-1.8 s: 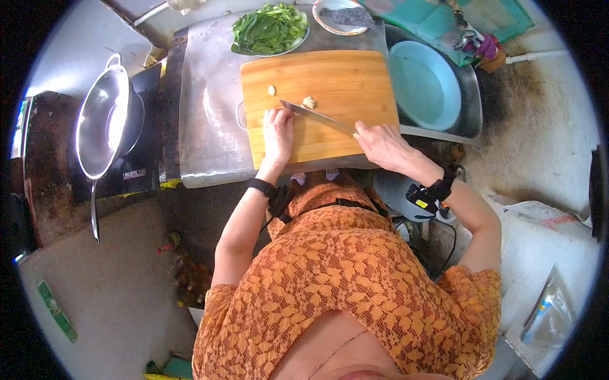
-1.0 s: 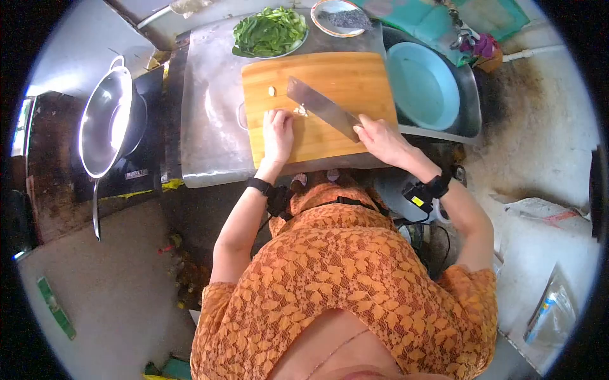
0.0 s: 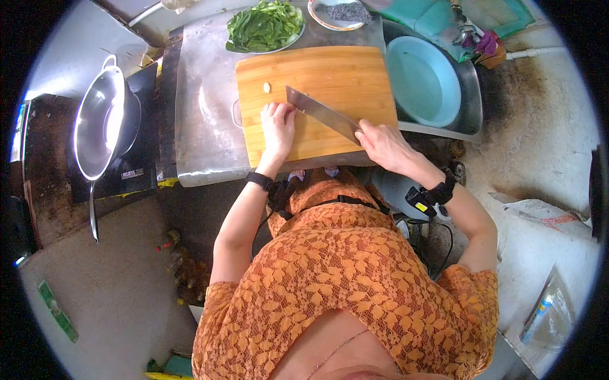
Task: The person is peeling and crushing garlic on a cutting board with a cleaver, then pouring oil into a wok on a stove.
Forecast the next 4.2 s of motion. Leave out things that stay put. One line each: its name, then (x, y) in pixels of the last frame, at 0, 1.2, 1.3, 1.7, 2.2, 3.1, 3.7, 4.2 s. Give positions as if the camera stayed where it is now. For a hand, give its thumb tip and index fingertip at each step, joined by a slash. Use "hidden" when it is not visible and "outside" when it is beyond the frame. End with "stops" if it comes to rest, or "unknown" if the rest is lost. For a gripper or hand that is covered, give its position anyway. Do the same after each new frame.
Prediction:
steel cleaver: (328, 117) (337, 104) (339, 104) (335, 109) (324, 117) (318, 118) stops
garlic clove: (266, 87) hidden hidden (293, 110) (289, 112) (290, 113) hidden hidden
left hand: (293, 112)/(292, 111) (268, 94)/(269, 85) (269, 93)/(271, 86) (287, 113)/(292, 106) (285, 112)/(285, 112) stops
right hand: (358, 134)/(367, 133) (361, 123)/(373, 129) (363, 123)/(375, 130) (361, 128)/(372, 130) (359, 134)/(367, 130) (350, 135)/(358, 132) (345, 135)/(352, 133) (343, 134)/(351, 133)

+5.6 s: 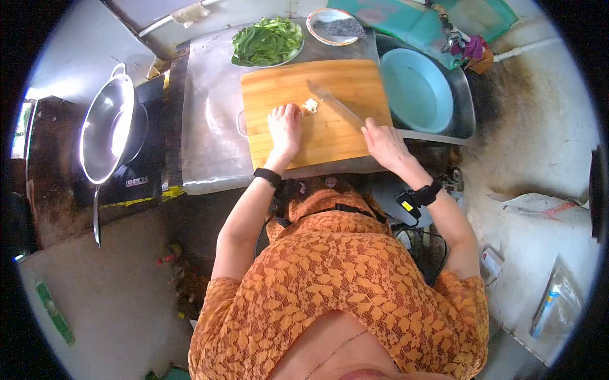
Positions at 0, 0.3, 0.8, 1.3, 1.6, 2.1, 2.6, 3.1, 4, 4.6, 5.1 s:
steel cleaver: (341, 108) (328, 113) (337, 115) (343, 118) (332, 119) (350, 95) (349, 101) (347, 94) (340, 98) (349, 117) (349, 117)
left hand: (296, 115)/(297, 113) (290, 120)/(291, 115) (298, 135)/(308, 109) (287, 112)/(288, 94) (267, 90)/(299, 85) (283, 106)/(297, 99) (287, 108)/(288, 99) (301, 116)/(305, 107) (177, 234)/(172, 231) (176, 226)/(177, 219) (216, 286)/(221, 283)
right hand: (364, 130)/(370, 130) (354, 133)/(361, 132) (356, 133)/(359, 142) (366, 136)/(367, 143) (354, 134)/(360, 142) (362, 116)/(363, 123) (367, 125)/(375, 126) (355, 125)/(361, 116) (344, 152)/(345, 134) (222, 263)/(220, 256) (247, 365)/(254, 366)

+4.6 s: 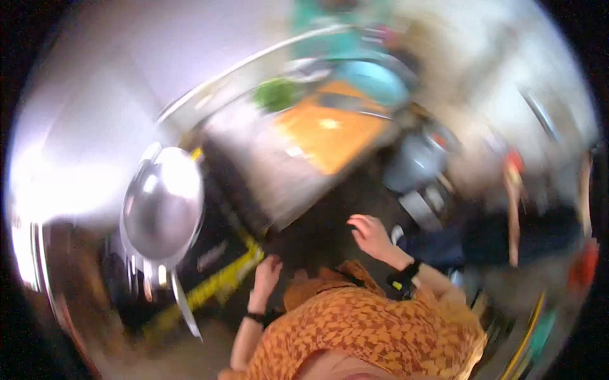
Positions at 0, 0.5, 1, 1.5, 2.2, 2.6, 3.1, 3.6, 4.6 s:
left hand: (281, 266)/(277, 262) (352, 295)/(353, 289) (420, 318)/(423, 315) (431, 296)/(431, 293) (448, 288)/(449, 286) (453, 284)/(453, 284) (488, 313)/(488, 313) unknown
right hand: (354, 231)/(350, 223) (437, 325)/(443, 316) outside unknown

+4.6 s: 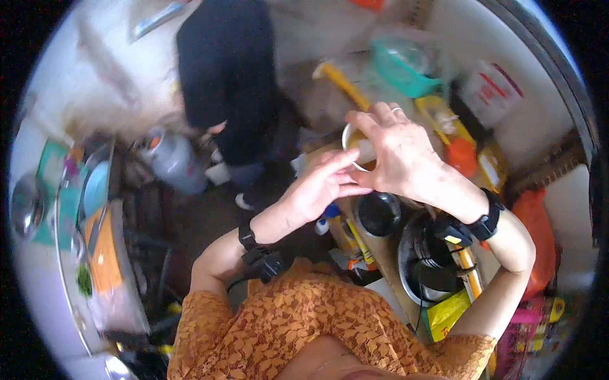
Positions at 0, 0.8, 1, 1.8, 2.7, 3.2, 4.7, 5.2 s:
white patterned cup: (364, 148) (122, 310) (120, 323) (118, 339) (119, 341) (103, 313) hidden hidden
small white spoon: hidden (104, 317) (104, 327) (105, 344) (114, 343) hidden hidden hidden
clear oil bottle with yellow cap: hidden hidden hidden hidden hidden hidden outside (327, 369)
left hand: (347, 152)/(358, 161) (117, 328)/(122, 318) (116, 338)/(120, 330) (116, 351)/(119, 346) (119, 350)/(123, 345) (112, 331)/(115, 326) (310, 351)/(311, 350) (316, 344)/(317, 343)
right hand: (358, 170)/(355, 120) (105, 311)/(101, 312) (102, 321)/(100, 323) (101, 336)/(99, 342) (119, 350)/(101, 347) (101, 320)/(96, 319) (293, 378)/(294, 378) (320, 359)/(322, 360)

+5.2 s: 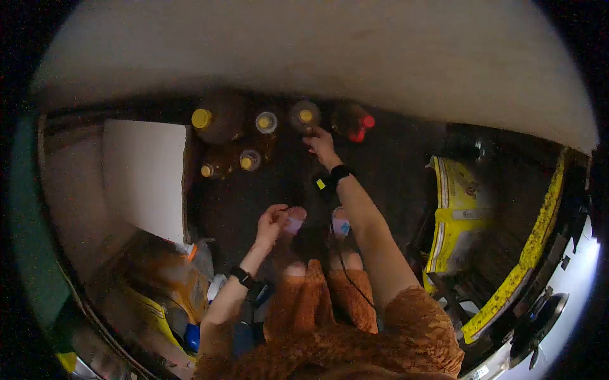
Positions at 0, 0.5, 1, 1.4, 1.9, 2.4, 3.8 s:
clear oil bottle with yellow cap: (305, 120) (382, 224) hidden hidden hidden hidden hidden
left hand: (286, 214)/(286, 207) (341, 244)/(338, 212) unknown
right hand: (306, 139)/(307, 130) (349, 230)/(348, 214) unknown

